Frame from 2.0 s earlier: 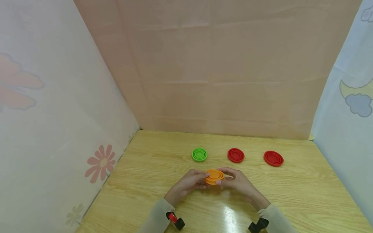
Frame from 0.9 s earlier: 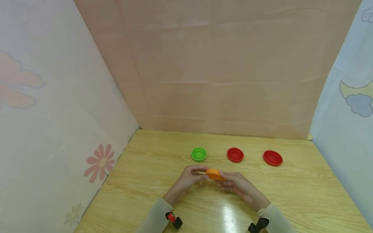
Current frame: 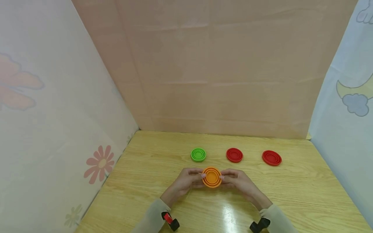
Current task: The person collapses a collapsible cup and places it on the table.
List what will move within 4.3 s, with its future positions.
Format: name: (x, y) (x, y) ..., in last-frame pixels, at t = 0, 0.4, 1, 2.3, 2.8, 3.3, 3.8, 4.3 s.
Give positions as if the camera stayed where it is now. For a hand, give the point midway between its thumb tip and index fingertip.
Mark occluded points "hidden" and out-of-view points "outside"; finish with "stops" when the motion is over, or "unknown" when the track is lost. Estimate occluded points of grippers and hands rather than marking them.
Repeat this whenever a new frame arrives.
orange collapsible cup: (212, 177) (211, 177) (212, 178) (186, 161) (177, 155) (172, 152) stops
left hand: (209, 177) (209, 176) (209, 178) (182, 162) (174, 155) (169, 151) stops
right hand: (223, 178) (222, 179) (223, 180) (196, 162) (186, 155) (179, 153) (177, 151) (177, 150)

